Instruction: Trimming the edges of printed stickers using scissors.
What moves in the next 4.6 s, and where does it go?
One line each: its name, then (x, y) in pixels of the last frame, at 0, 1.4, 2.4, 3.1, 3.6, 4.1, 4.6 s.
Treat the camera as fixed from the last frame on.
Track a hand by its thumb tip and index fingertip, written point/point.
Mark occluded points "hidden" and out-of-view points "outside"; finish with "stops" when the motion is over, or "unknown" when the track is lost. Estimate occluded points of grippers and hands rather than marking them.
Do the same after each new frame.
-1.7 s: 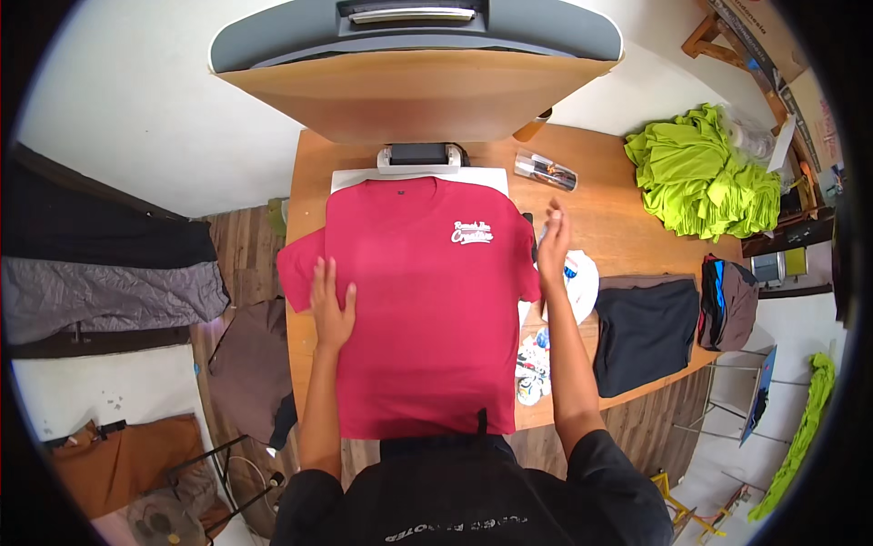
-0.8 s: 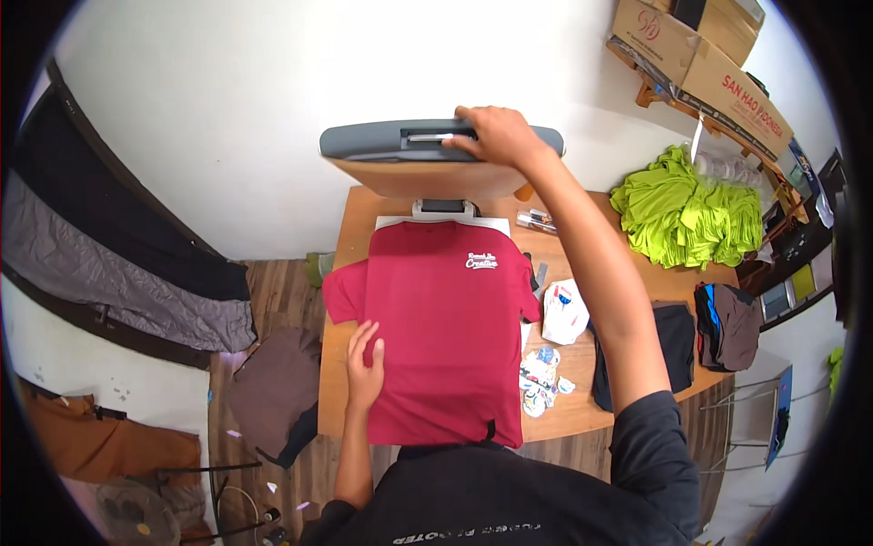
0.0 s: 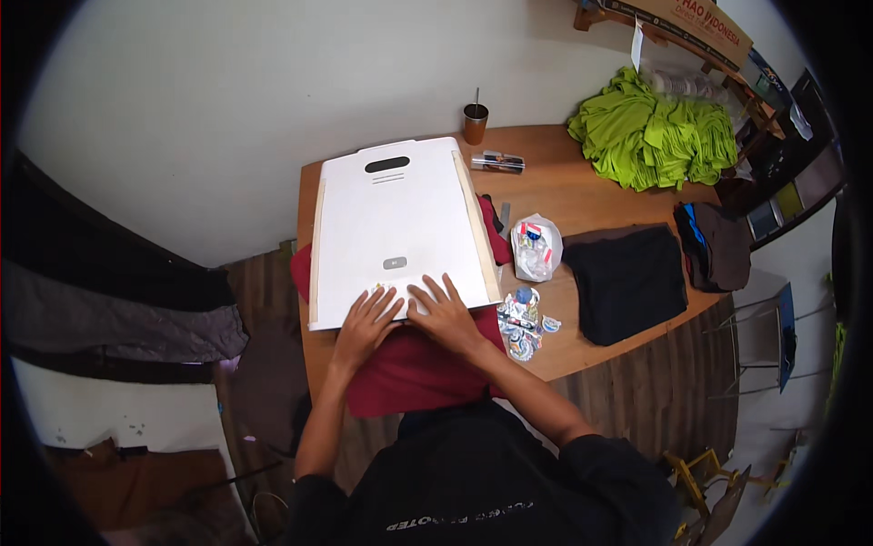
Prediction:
plastic bag of stickers: (536, 247) (536, 247) (529, 236) (424, 259) stops
left hand: (389, 322)/(397, 295) (402, 302)/(392, 277) (398, 299)/(383, 275) (388, 296)/(377, 280) stops
right hand: (413, 315)/(408, 303) (427, 336)/(420, 319) (530, 278)/(519, 282) (481, 316)/(463, 327) (506, 325)/(510, 310) (527, 299)/(535, 290) (521, 307)/(525, 299)

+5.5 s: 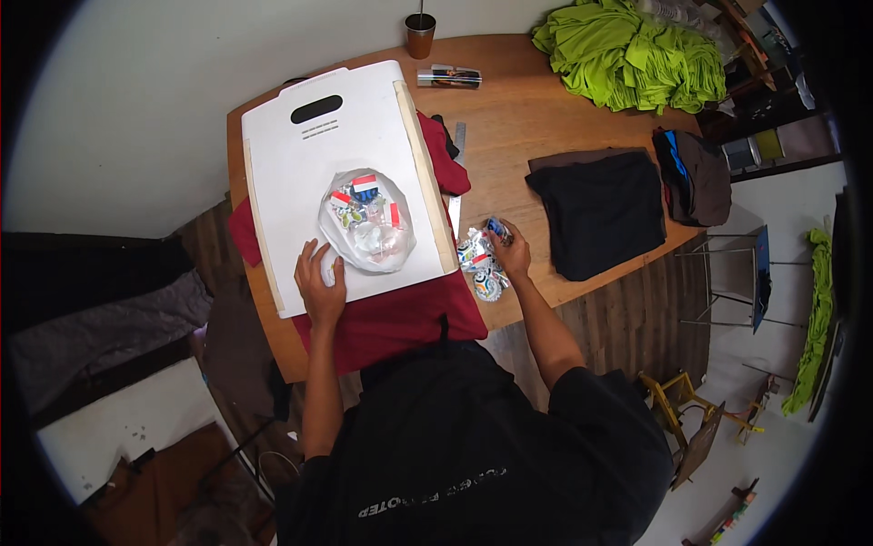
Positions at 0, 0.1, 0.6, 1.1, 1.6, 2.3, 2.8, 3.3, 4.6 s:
black thread snips: (506, 236) (506, 236) (504, 237) (508, 236) (485, 235) (430, 234) (406, 242) (406, 239) (415, 271)
red and white flag sticker: hidden hidden (494, 233) (497, 230) (403, 237) (384, 245) (364, 237) (359, 235) (330, 235)
round blue sticker: (496, 227) (483, 228) (473, 231) stops
right hand: (483, 232)/(495, 220) (475, 232)/(487, 218) (482, 237)/(497, 228) (484, 230)/(492, 229) (404, 244)/(409, 224) (392, 246)/(393, 240) (397, 255)/(393, 250) (375, 241)/(375, 227) (410, 280)/(402, 266)

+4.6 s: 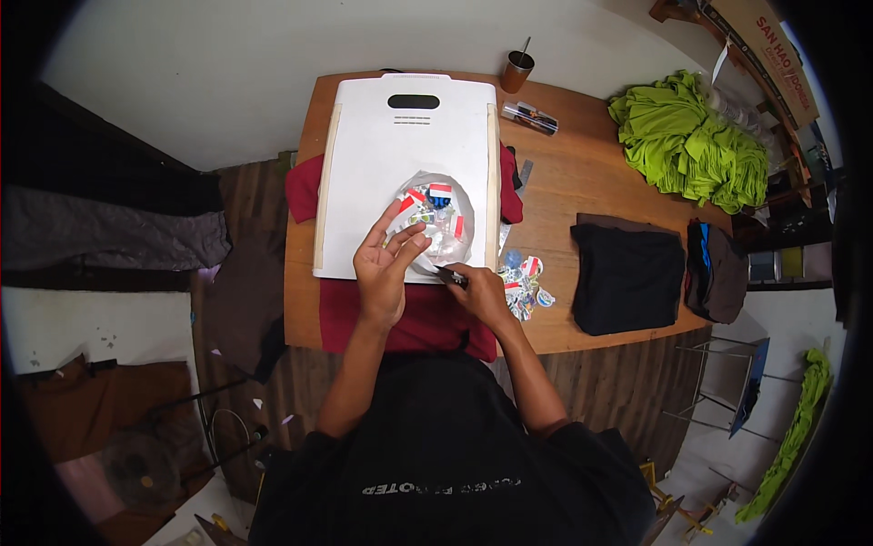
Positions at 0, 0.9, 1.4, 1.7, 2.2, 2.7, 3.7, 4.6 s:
black thread snips: (452, 276) (494, 268) (486, 270) (492, 264) (505, 252) (504, 243) (484, 236) (485, 230)
red and white flag sticker: (405, 210) (413, 209) (422, 221) (427, 218) (404, 208) (404, 207) (431, 223) (439, 233)
left hand: (417, 236)/(396, 199) (431, 244)/(404, 198) (429, 246)/(421, 206) (427, 247)/(420, 206) (427, 239)/(395, 197) (410, 223)/(392, 194) (427, 225)/(423, 210) (437, 240)/(434, 210)
right hand: (445, 282)/(442, 267) (474, 250)/(465, 258) (461, 254)/(458, 260) (468, 251)/(458, 257) (507, 230)/(481, 247) (512, 216)/(492, 239) (460, 237)/(451, 236) (449, 223)/(448, 228)

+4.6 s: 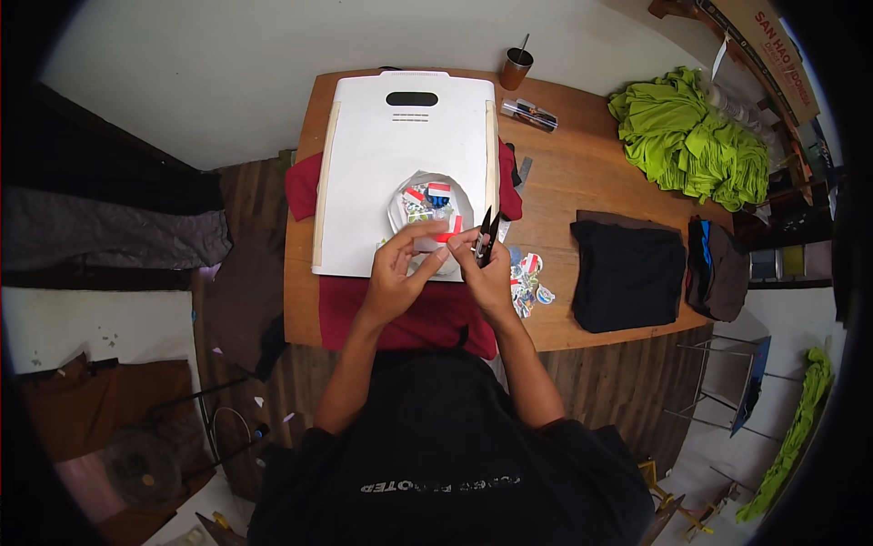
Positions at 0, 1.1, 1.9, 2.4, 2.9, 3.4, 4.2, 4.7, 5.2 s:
black thread snips: (486, 239) hidden (451, 261) (451, 260) (452, 258) (452, 259) (454, 259) (454, 256) (453, 251)

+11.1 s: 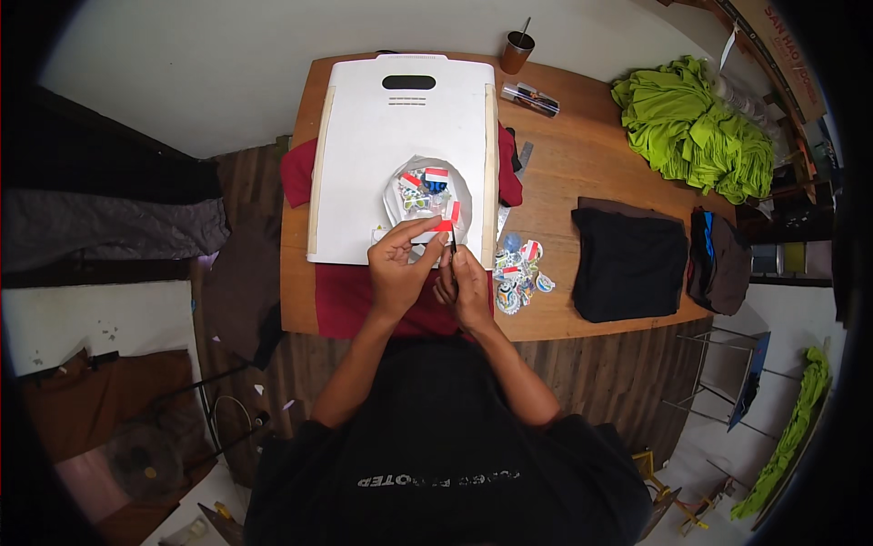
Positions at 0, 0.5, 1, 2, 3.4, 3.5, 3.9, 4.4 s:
black thread snips: (453, 253) (454, 251) (455, 249) (453, 252) (467, 243) (465, 246) (459, 255) (485, 231)
red and white flag sticker: (441, 228) (442, 230) (441, 230) (436, 227) (434, 232) (434, 233) (431, 235) (406, 224)
left hand: (438, 234)/(434, 211) (440, 235)/(437, 212) (439, 236)/(434, 212) (436, 232)/(432, 208) (422, 235)/(424, 223) (423, 236)/(426, 217) (419, 237)/(425, 216) (402, 226)/(404, 201)
right hand: (454, 249)/(437, 261) (456, 246)/(439, 259) (456, 244)/(439, 257) (453, 249)/(436, 262) (436, 239)/(435, 245) (436, 242)/(435, 248) (429, 250)/(429, 253) (463, 227)/(477, 222)

